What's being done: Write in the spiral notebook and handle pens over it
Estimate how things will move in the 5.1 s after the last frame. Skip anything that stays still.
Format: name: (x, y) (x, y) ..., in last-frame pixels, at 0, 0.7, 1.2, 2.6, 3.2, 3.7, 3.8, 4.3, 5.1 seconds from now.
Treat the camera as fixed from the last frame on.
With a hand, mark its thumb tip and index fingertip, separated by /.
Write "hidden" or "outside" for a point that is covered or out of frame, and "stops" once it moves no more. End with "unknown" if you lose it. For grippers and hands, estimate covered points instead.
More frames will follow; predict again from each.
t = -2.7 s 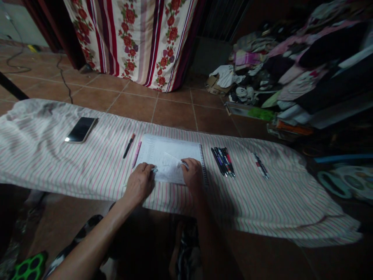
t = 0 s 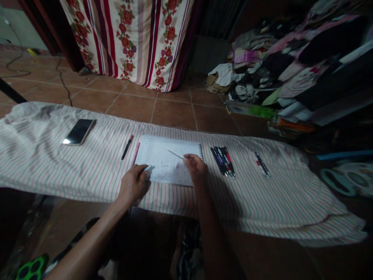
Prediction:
pale green and blue pen: (148, 169) (145, 168) (147, 169) (157, 173) (155, 171) (153, 171) (152, 171) (153, 171) (158, 171)
thin white pen refill: (177, 155) (163, 164) (164, 166) (166, 165) hidden hidden hidden hidden hidden
left hand: (146, 171)/(149, 166) (144, 170)/(148, 165) (145, 171)/(149, 167) (155, 175)/(159, 172) (153, 174)/(155, 171) (150, 174)/(153, 172) (150, 174)/(153, 172) (150, 174)/(153, 172) (156, 174)/(159, 171)
right hand: (185, 159)/(184, 157) (177, 163)/(175, 162) (176, 164)/(175, 163) (169, 167)/(167, 159) (171, 164)/(168, 164) (165, 166)/(163, 166) (165, 166)/(163, 167) (166, 162)/(165, 164) (171, 159)/(170, 158)

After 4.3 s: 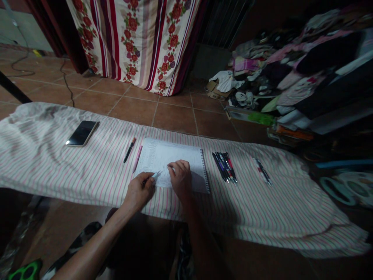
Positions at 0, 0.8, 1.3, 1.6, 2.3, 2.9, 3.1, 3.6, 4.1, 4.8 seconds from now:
left hand: (153, 178)/(155, 176) (159, 178)/(161, 175) stops
right hand: (168, 167)/(167, 168) (174, 164)/(173, 162) (171, 166)/(169, 166) (170, 166)/(169, 167) (167, 168)/(166, 168) (166, 169)/(164, 168) (166, 171)/(164, 169) (170, 168)/(168, 166) (180, 169)/(178, 167) (177, 168)/(175, 166)

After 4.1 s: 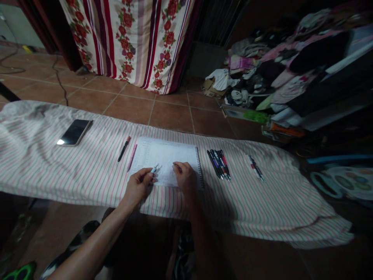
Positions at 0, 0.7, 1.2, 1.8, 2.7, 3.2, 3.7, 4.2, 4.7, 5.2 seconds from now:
pale green and blue pen: (154, 170) (154, 172) (157, 174) stops
left hand: (156, 173)/(155, 171) (155, 175)/(155, 173) (156, 177)/(158, 175) stops
right hand: (175, 166)/(173, 164) (171, 165)/(169, 164) (168, 168)/(169, 164) (169, 168)/(167, 165) (164, 171)/(163, 168) (163, 171)/(163, 169) (163, 174)/(162, 171) (161, 173)/(161, 175) (161, 171)/(164, 181) (167, 167)/(160, 166)

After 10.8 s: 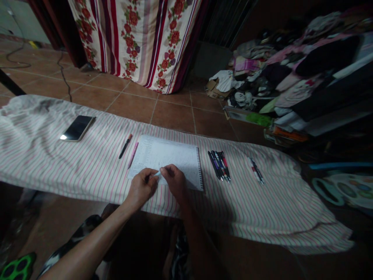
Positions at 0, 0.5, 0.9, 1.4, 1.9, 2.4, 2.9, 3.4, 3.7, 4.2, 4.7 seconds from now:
pale green and blue pen: (157, 174) (158, 173) (157, 174) (158, 172) (157, 173) (158, 174) (149, 177) (142, 172) (142, 170) (154, 163) (158, 169)
left hand: (158, 177)/(158, 175) (159, 177)/(159, 176) (159, 176)/(159, 176) (161, 174)/(161, 176) (161, 176)/(159, 177) (161, 176)/(159, 178) (149, 167)/(150, 164) (136, 162)/(138, 157) (137, 161)/(138, 157) (147, 162)/(144, 162) (154, 168)/(151, 170)
right hand: (161, 169)/(162, 173) (162, 170)/(160, 169) (162, 169)/(160, 170) (163, 170)/(159, 168) (162, 171)/(160, 169) (162, 170)/(160, 170) (164, 168)/(162, 166) (155, 181)/(151, 175) (149, 188)/(147, 175) (171, 163)/(167, 163) unknown

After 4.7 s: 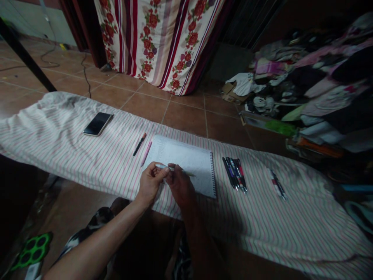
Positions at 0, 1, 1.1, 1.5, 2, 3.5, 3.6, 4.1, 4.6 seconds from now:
pale green and blue pen: (174, 170) (167, 169) (165, 169) (158, 168) (158, 169) (175, 167) (181, 169) (191, 175) (199, 179)
left hand: (170, 169)/(167, 171) (151, 198)/(159, 184) (148, 198)/(158, 184) (146, 201)/(153, 185) (148, 202)/(154, 186) (149, 193)/(155, 189) (150, 193)/(156, 191) (168, 195)/(173, 189) (176, 191)/(174, 188)

